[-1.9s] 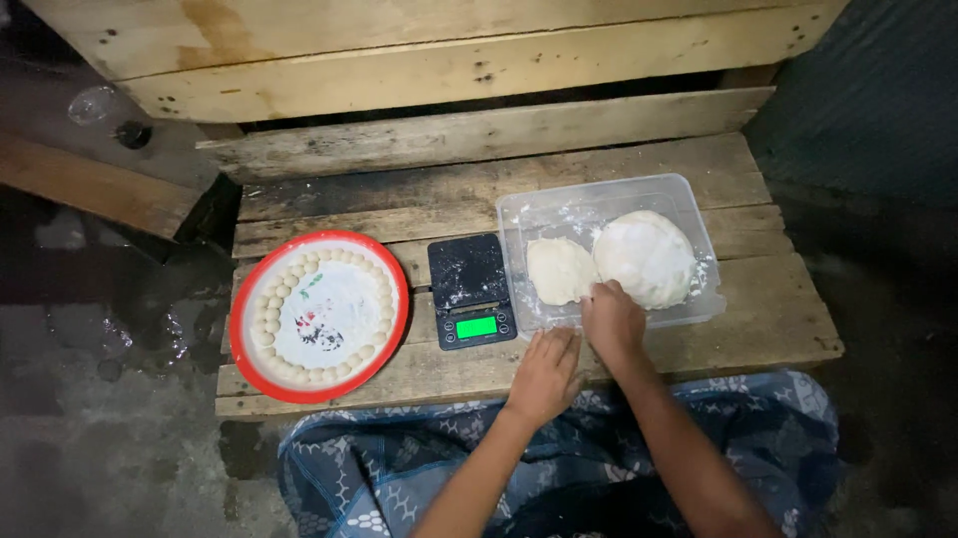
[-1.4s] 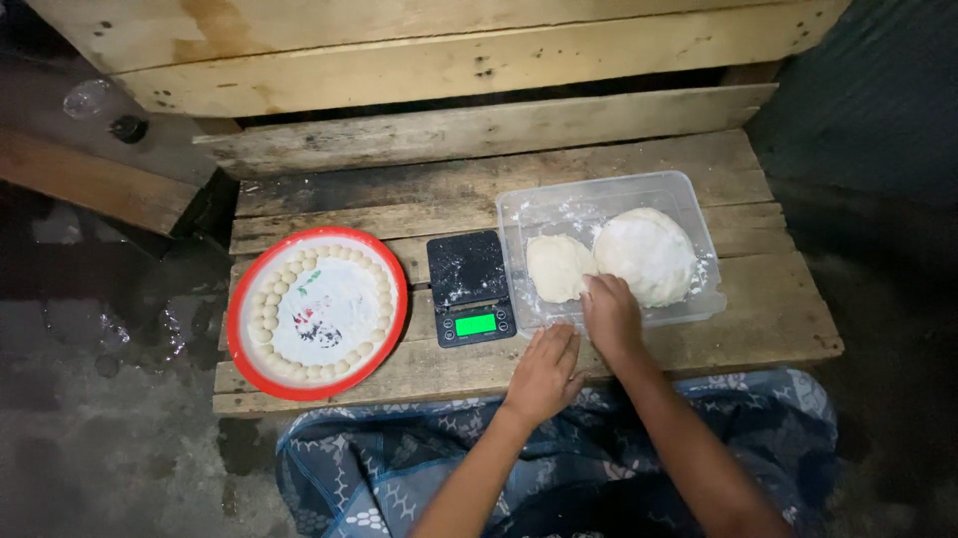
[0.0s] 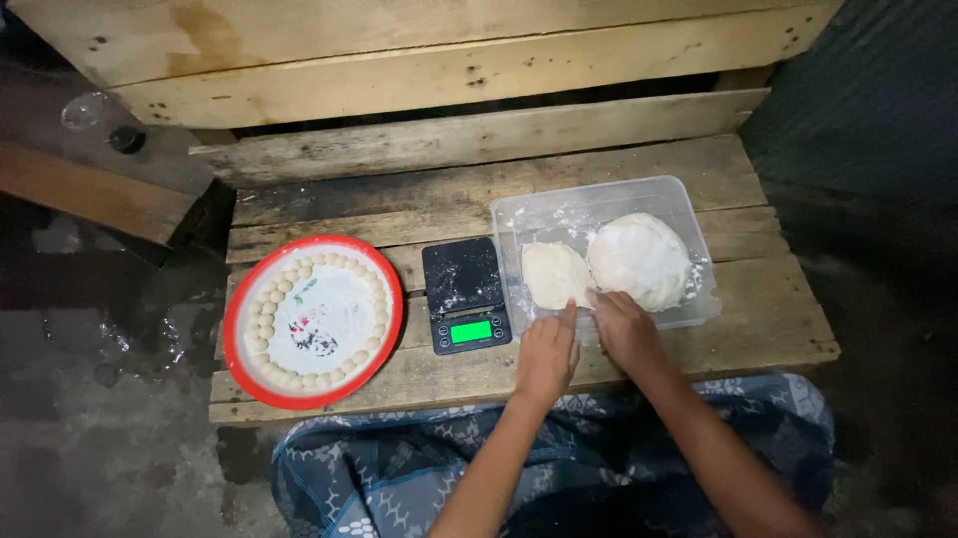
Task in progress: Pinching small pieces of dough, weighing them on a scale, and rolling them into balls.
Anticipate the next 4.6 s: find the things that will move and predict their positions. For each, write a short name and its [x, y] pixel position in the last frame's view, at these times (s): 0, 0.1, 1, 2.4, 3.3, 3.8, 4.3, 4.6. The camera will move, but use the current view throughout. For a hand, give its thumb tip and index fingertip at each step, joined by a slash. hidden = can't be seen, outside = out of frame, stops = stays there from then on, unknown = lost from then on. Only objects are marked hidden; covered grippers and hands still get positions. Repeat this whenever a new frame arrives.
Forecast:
small piece of dough: [593, 299] [591, 309] [485, 279] [466, 270] stops
left hand: [578, 339]/[572, 304] [581, 342]/[580, 294] [576, 344]/[569, 333] [582, 345]/[573, 351] [581, 341]/[578, 307] [573, 336]/[575, 310] [575, 338]/[570, 339] [575, 352]/[566, 362]
right hand: [593, 306]/[588, 305] [594, 312]/[591, 315] [481, 274]/[483, 251] [583, 316]/[598, 297] [596, 302]/[584, 304] [458, 274]/[471, 268] [587, 291]/[586, 288] [598, 320]/[610, 313]

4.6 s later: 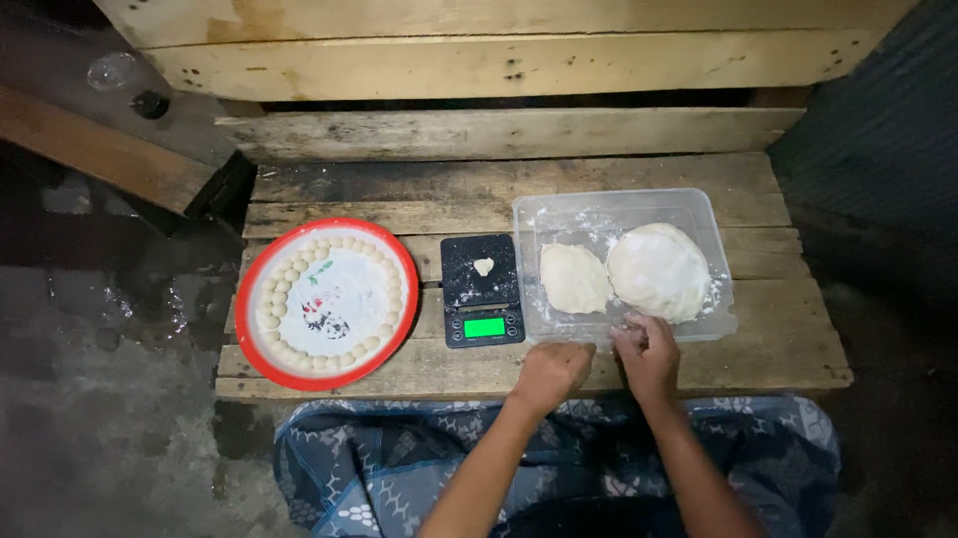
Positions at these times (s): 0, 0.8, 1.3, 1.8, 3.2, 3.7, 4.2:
left hand: [589, 358]/[578, 367] [544, 353]/[519, 327] [522, 348]/[516, 329] [549, 416]/[539, 407] [543, 397]/[535, 389] stops
right hand: [614, 328]/[626, 322] [609, 333]/[601, 336] [599, 335]/[601, 333] [496, 287]/[502, 250] [506, 254]/[508, 234] [503, 261]/[501, 248] [523, 260]/[521, 249]

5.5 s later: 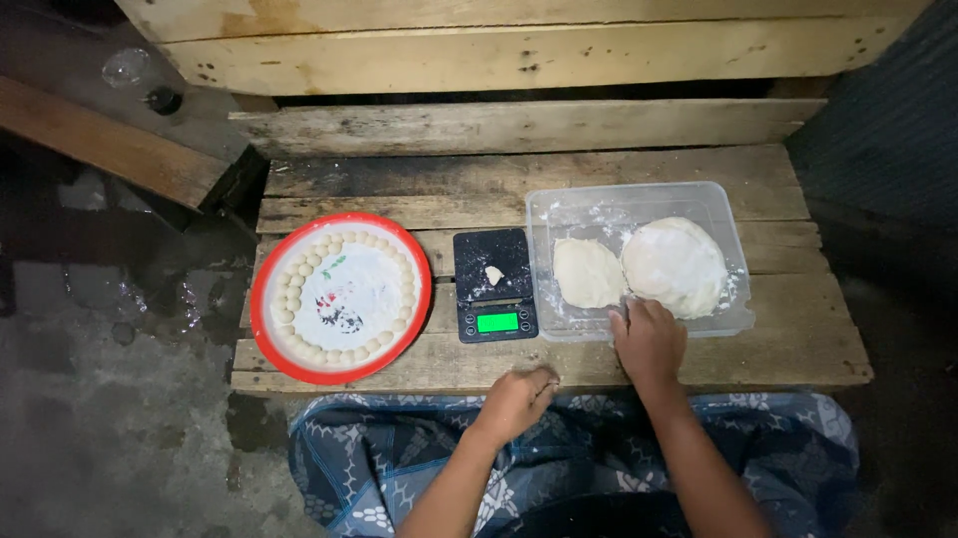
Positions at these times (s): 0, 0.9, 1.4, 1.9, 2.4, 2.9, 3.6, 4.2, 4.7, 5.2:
small piece of dough: [494, 275] [499, 345] hidden hidden hidden hidden hidden [370, 356] hidden hidden
left hand: [552, 388]/[551, 387] [466, 348]/[501, 334] [532, 379]/[555, 347] [557, 439]/[613, 363] [540, 439]/[597, 361] [534, 433]/[545, 364] [547, 414]/[567, 377] [378, 355]/[380, 344] [304, 318]/[295, 310] [305, 314]/[295, 317]
right hand: [614, 316]/[627, 305] [510, 342]/[500, 324] [605, 396]/[618, 318] [572, 432]/[600, 364] [597, 505]/[598, 410] [554, 519]/[534, 442] [559, 510]/[531, 407] [554, 436]/[565, 366] [543, 412]/[553, 360] [541, 396]/[552, 350]

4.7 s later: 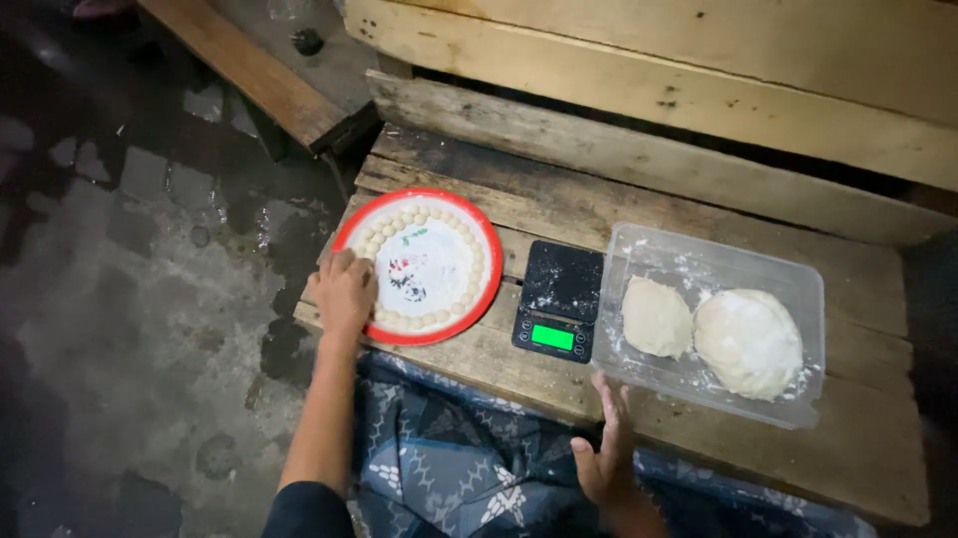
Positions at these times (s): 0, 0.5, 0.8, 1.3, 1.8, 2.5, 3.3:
left hand: [375, 276]/[369, 266] [378, 272]/[368, 273] [372, 269]/[354, 254] [558, 397]/[555, 391] [564, 485]/[564, 466] [591, 464]/[591, 458] [660, 10]/outside
right hand: [579, 440]/[605, 394] [578, 423]/[604, 383] [577, 422]/[602, 383] [623, 411]/[634, 385] [662, 411]/[674, 388] [772, 459]/[781, 464] [792, 474]/[744, 443]

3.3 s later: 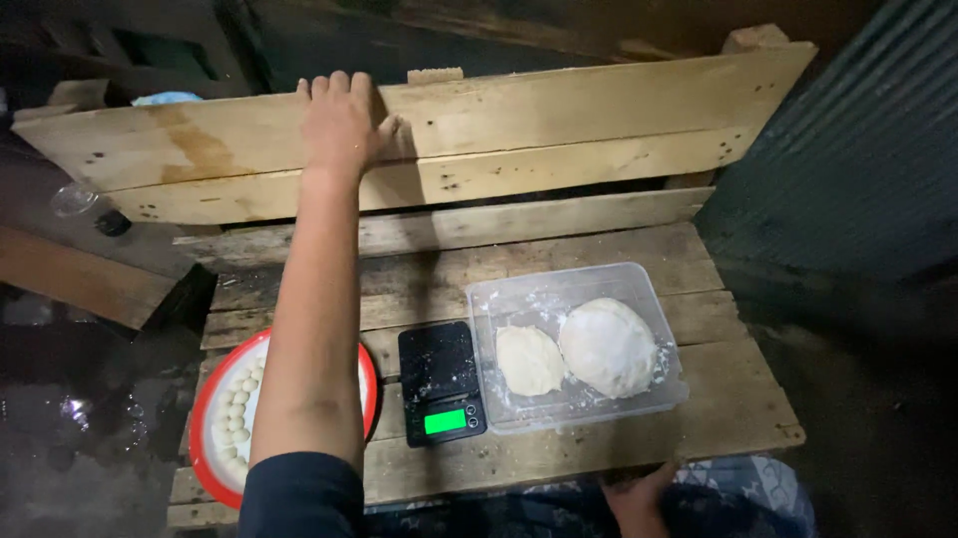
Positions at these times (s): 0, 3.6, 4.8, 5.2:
left hand: [402, 124]/[364, 95] outside outside outside
right hand: [685, 450]/[647, 436] outside [583, 457]/[588, 432] [567, 464]/[569, 437]

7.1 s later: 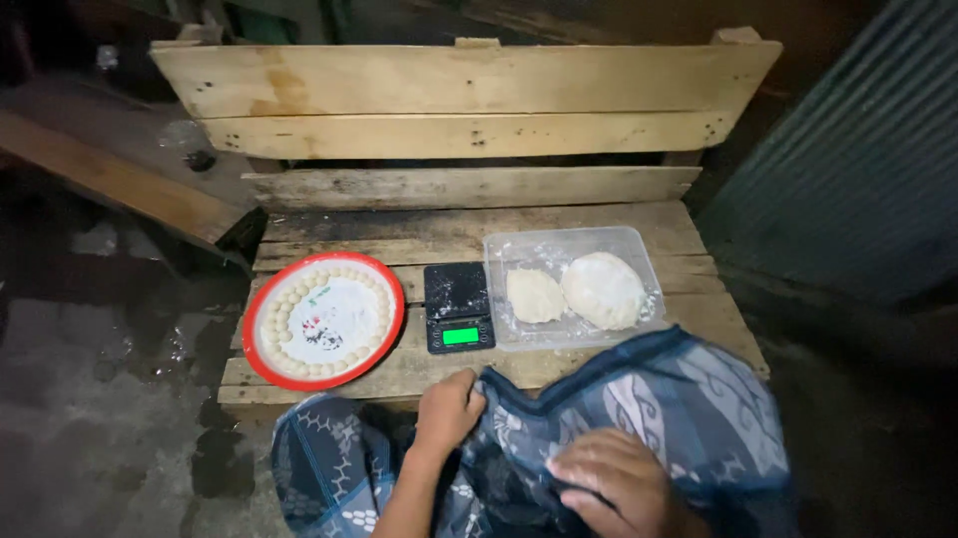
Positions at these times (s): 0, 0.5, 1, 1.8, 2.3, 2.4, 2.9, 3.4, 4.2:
left hand: [477, 395]/[468, 396] [533, 426]/[521, 425] [563, 437]/[545, 443] [562, 421]/[543, 440] [558, 414]/[555, 420] [553, 397]/[554, 401] [547, 382]/[545, 352] [554, 388]/[542, 350] [545, 348]/[541, 308]
right hand: [562, 495]/[554, 473] [591, 391]/[587, 365] [724, 355]/[724, 363] [739, 358]/[726, 384] [749, 352]/[755, 343] [663, 340]/[659, 322] [561, 327]/[563, 324] [556, 322]/[556, 316] [557, 325]/[555, 317]

